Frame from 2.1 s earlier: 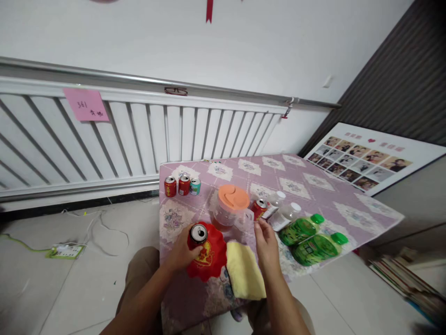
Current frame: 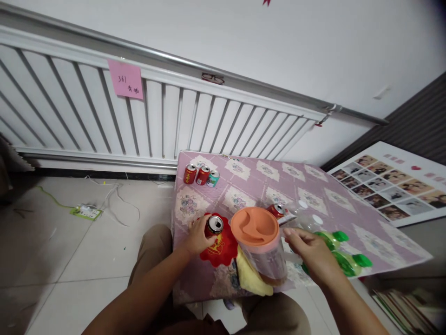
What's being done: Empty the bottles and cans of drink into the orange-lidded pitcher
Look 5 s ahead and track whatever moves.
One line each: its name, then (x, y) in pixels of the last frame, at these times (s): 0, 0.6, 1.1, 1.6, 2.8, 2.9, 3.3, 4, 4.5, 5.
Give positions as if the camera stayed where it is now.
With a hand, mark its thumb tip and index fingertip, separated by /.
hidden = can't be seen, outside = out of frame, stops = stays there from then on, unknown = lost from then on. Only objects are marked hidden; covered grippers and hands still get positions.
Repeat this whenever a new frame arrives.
clear pitcher with orange lid: (262, 246) (256, 244) (253, 241) (252, 239) stops
right hand: (281, 228)/(283, 240) (267, 224)/(269, 234) (260, 220)/(271, 234) (258, 217)/(269, 229) (256, 214)/(266, 227) stops

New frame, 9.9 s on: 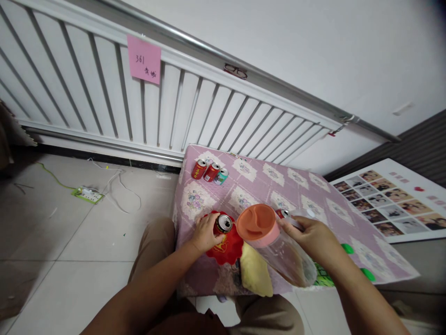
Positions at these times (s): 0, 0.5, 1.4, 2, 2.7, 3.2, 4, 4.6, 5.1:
right hand: (276, 220)/(286, 234) (275, 220)/(285, 233) (273, 219)/(287, 236) (270, 219)/(284, 235) (271, 222)/(279, 236) (273, 224)/(284, 240) (268, 219)/(282, 235) stops

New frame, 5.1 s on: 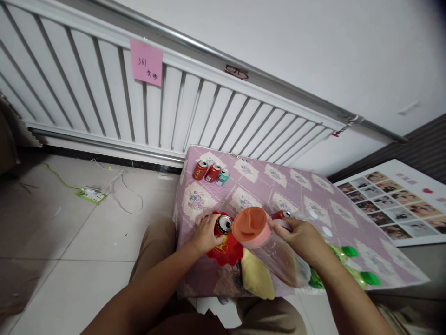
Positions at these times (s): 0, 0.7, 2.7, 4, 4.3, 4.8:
clear pitcher with orange lid: (270, 246) hidden (268, 216) stops
yellow cloth: (256, 275) (256, 275) (267, 278) (265, 276) (265, 273) (270, 270)
left hand: (223, 237)/(222, 216) (222, 237)/(222, 216) (219, 235)/(219, 216) (220, 232)/(218, 214) (219, 230)/(218, 211) (230, 247)/(228, 222)

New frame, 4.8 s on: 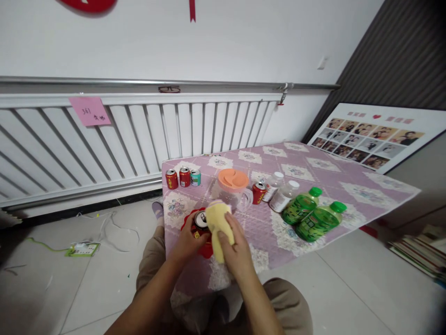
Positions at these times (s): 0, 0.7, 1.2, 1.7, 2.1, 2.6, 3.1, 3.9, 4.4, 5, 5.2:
red drink can with dark rim: (200, 224) (206, 233) (202, 220) (207, 225) (205, 230) (200, 227) (206, 232) (202, 226) (200, 225) (205, 228) (204, 228)
yellow cloth: (221, 230) (223, 228) (217, 232) (225, 232) (223, 238) (221, 226) (238, 212) (230, 212) (218, 229) (225, 213) (223, 218)
left hand: (207, 233)/(200, 212) (210, 245)/(207, 219) (209, 227)/(200, 209) (209, 236)/(207, 212) (211, 242)/(207, 216) (212, 239)/(202, 214) (211, 245)/(206, 218) (209, 236)/(198, 213) (210, 233)/(197, 214) (212, 237)/(201, 215) (212, 236)/(201, 214)
right hand: (221, 231)/(222, 215) (220, 214)/(218, 209) (216, 231)/(224, 217) (224, 229)/(227, 215) (220, 232)/(223, 228) (226, 236)/(211, 224) (236, 219)/(226, 211) (236, 223)/(223, 213) (219, 238)/(206, 229) (229, 222)/(218, 211) (226, 227)/(215, 217)

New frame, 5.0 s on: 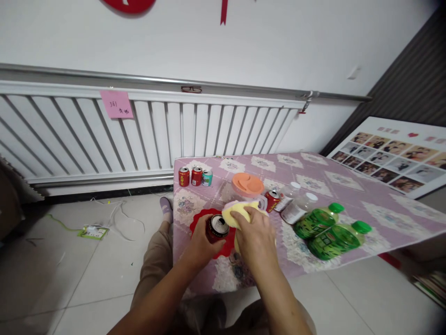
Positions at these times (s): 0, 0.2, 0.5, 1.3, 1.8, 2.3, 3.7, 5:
red drink can with dark rim: (216, 229) (215, 229) (207, 219) (214, 224) (219, 233) (231, 236) (284, 222) (283, 217)
yellow cloth: (240, 217) (237, 222) (260, 240) (252, 256) (264, 262) stops
left hand: (222, 239)/(213, 216) (222, 238)/(213, 215) (212, 226)/(205, 206) (217, 227)/(213, 206) (220, 240)/(220, 216) (228, 241)/(227, 214) (187, 215)/(186, 213) (188, 216)/(187, 214)
right hand: (243, 227)/(232, 214) (239, 232)/(228, 220) (264, 241)/(259, 227) (243, 248)/(247, 233) (216, 249)/(221, 222) (224, 251)/(231, 223) (277, 228)/(285, 222) (279, 225)/(286, 223)

